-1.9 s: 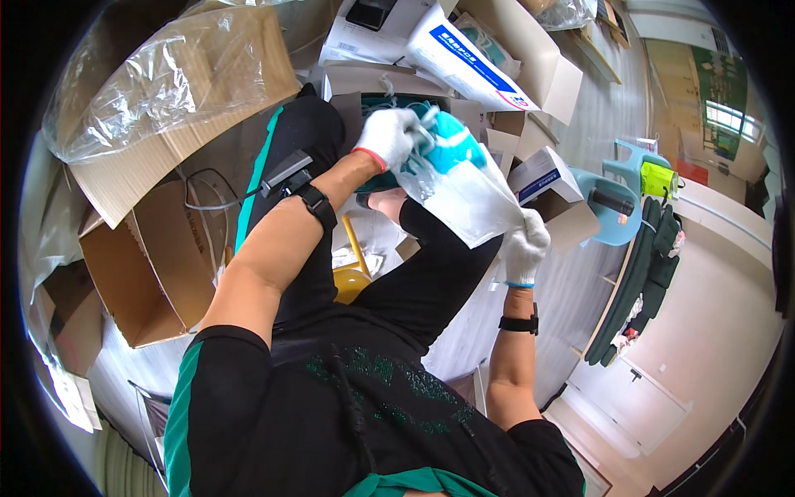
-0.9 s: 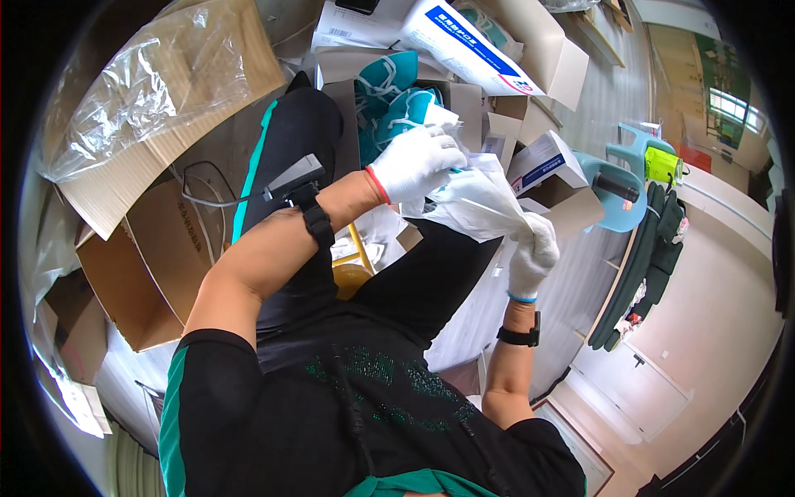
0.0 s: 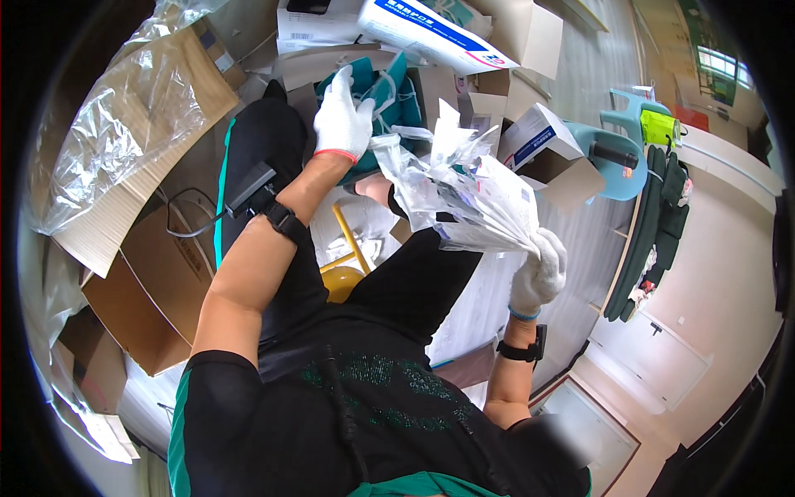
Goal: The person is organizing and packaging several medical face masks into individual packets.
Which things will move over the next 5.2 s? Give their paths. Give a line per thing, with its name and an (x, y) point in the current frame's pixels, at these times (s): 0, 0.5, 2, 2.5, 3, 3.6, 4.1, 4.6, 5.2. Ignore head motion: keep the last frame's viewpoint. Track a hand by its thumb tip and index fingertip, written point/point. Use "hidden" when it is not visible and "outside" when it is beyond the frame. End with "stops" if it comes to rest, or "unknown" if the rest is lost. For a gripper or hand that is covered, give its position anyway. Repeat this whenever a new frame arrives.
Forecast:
bunch of opened white mask wrappers: (470, 193) (555, 167) hidden hidden hidden hidden hidden hidden hidden
stack of clear-fronted teal mask packets: (460, 15) (460, 15) (460, 15) (460, 15) (430, 12) outside outside (338, 303) (332, 295)
left hand: (367, 98)/(354, 75) (374, 92)/(372, 83) (439, 109)/(423, 110) (425, 107)/(430, 98) (428, 65)/(458, 32) (431, 61)/(462, 37) (483, 103)/(521, 37) (351, 301)/(330, 270) (332, 277)/(327, 248)
right hand: (533, 242)/(535, 236) (550, 229)/(549, 224) outside (472, 34)/(490, 16) (473, 34)/(477, 28) (488, 10)/(490, 11) (518, 97)/(514, 74) (400, 234)/(375, 224) (371, 102)/(393, 95)

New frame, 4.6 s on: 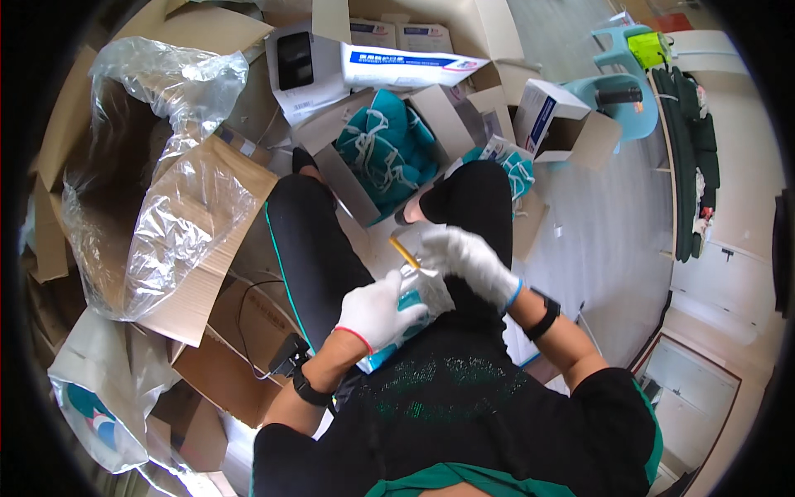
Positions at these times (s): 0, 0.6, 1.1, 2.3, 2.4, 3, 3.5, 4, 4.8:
stack of clear-fronted teal mask packets: (409, 312) (404, 307) (399, 301) (396, 313) (399, 312) (410, 311) (405, 320) (354, 318) (312, 304)
black-handled scissors: hidden hidden hidden hidden hidden (428, 249) (428, 283) (423, 310) (449, 272)
left hand: (421, 309)/(397, 289) (400, 294)/(389, 272) (394, 283)/(382, 266) (400, 321)/(385, 302) (398, 328)/(384, 304) (399, 326)/(384, 309) (400, 342)/(392, 332) (374, 310)/(373, 300) (301, 291)/(293, 282)
right hand: (445, 241)/(424, 240) (385, 140)/(402, 127) (377, 197)/(368, 187) (391, 175)/(388, 167) (403, 184)/(402, 173) (438, 285)/(431, 258) (429, 298)/(422, 275) (436, 342)/(435, 336) (450, 297)/(442, 265)

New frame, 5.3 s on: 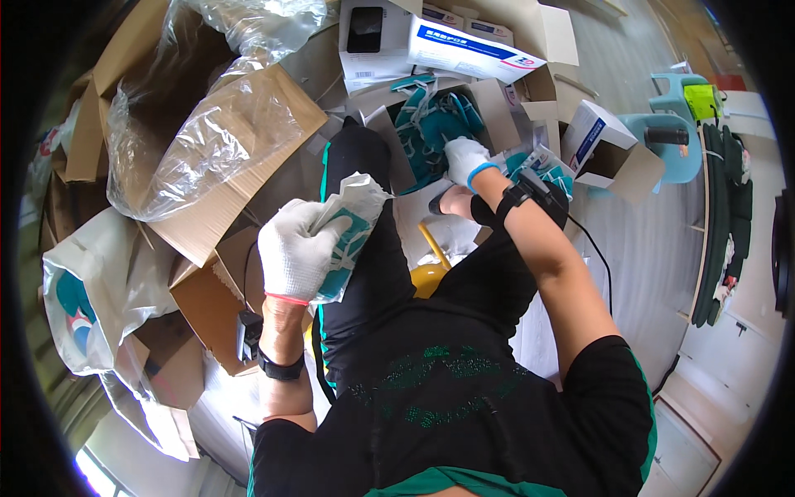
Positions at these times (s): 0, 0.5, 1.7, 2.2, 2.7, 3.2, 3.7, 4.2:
stack of clear-fronted teal mask packets: (347, 234) (380, 223) (420, 182) (332, 225) (345, 231) (444, 171) (430, 141) (461, 137)
black-handled scissors: (452, 145) hidden hidden hidden (485, 172) hidden hidden hidden
left hand: (336, 223)/(331, 209) (381, 196)/(371, 183) (438, 105)/(428, 113) (344, 168)/(340, 164) (351, 159)/(349, 163) (429, 115)/(420, 127) (399, 134)/(408, 143) (388, 141)/(396, 153)
right hand: (455, 164)/(451, 153) (406, 179)/(387, 144) (493, 137)/(484, 133) (367, 169)/(363, 186) (439, 258)/(433, 273) (528, 184)/(498, 197) (476, 179)/(481, 172) (489, 155)/(489, 164)

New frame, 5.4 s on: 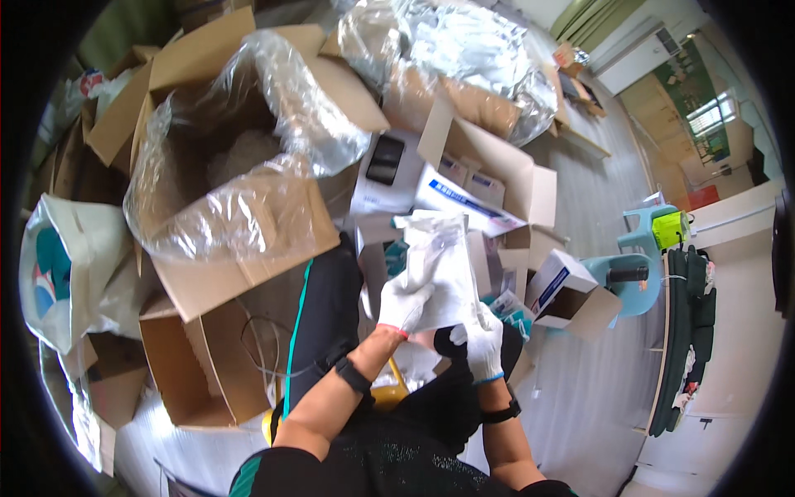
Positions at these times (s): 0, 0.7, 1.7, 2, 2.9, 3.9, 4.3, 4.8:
stack of clear-fronted teal mask packets: (441, 267) (506, 65) hidden hidden hidden hidden hidden hidden
stack of white mask packets with blue labels: (452, 171) (452, 171) (452, 171) (456, 177) (453, 166) (417, 291) (369, 366) (380, 405)
left hand: (429, 287)/(427, 274) (441, 279)/(434, 282) (419, 317)/(420, 316) (426, 312)/(424, 314) (461, 241)/(477, 207) (388, 301)/(378, 280) (329, 369)/(324, 342) (372, 389)/(380, 379)
right hand: (468, 309)/(460, 310) (527, 79)/(534, 68) (483, 177)/(480, 180) (447, 190)/(450, 158) (458, 159)/(463, 150) (431, 304)/(455, 264) (416, 366)/(415, 352) (396, 392)/(396, 385)

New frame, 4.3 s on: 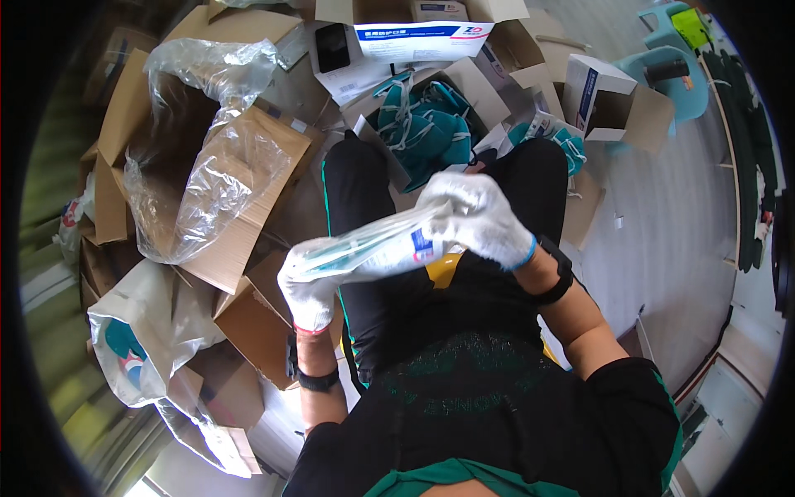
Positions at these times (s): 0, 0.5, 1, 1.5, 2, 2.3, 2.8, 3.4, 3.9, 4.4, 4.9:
black-handled scissors: hidden hidden (475, 158) (498, 143) (360, 272) (357, 267) (433, 203) (471, 306) (457, 298) (448, 280) (459, 287)
stack of white mask packets with blue labels: (380, 247) (408, 286) (414, 285) (412, 287) (406, 303) (404, 303) (361, 259) (386, 259) (389, 271) (386, 270) (352, 248)
left hand: (346, 267)/(329, 242) (394, 271)/(398, 257) (392, 281)/(396, 271) (386, 275)/(397, 265) (378, 294)/(380, 280) (374, 291)/(377, 279) (337, 277)/(342, 255) (399, 270)/(388, 264) (421, 286)/(421, 279) (427, 276)/(427, 272) (347, 255)/(339, 256)
right hand: (430, 226)/(423, 210) (418, 265)/(410, 257) (471, 157)/(475, 159) (539, 152)/(531, 148) (406, 272)/(393, 260) (384, 278)/(370, 262) (442, 230)/(430, 211) (490, 346)/(484, 332) (457, 327)/(460, 313) (443, 303)/(453, 298) (479, 325)/(466, 289)

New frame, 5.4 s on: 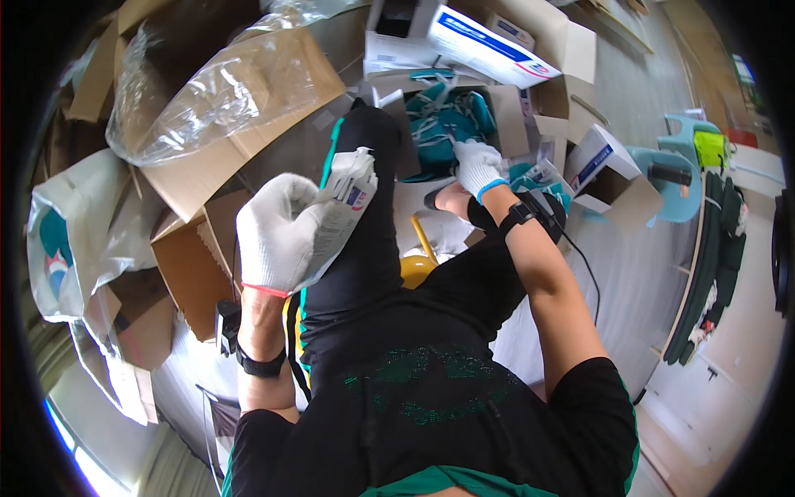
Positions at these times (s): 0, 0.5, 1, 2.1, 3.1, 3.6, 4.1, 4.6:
black-handled scissors: (456, 148) hidden hidden (462, 163) hidden hidden hidden hidden
stack of white mask packets with blue labels: (338, 209) (370, 212) (409, 206) (354, 197) (371, 186) (452, 152) (462, 149) (454, 128)
left hand: (324, 206)/(316, 200) (361, 183)/(348, 173) (470, 229)/(465, 227) (361, 121)/(343, 139) (381, 87)/(364, 104) (410, 97)/(404, 113) (429, 113)/(409, 129) (398, 125)/(386, 130)
right hand: (460, 161)/(460, 149) (396, 167)/(393, 146) (464, 170)/(460, 168) (387, 122)/(377, 131) (435, 232)/(435, 210) (436, 211)/(443, 210) (493, 150)/(491, 158) (489, 141)/(482, 149)

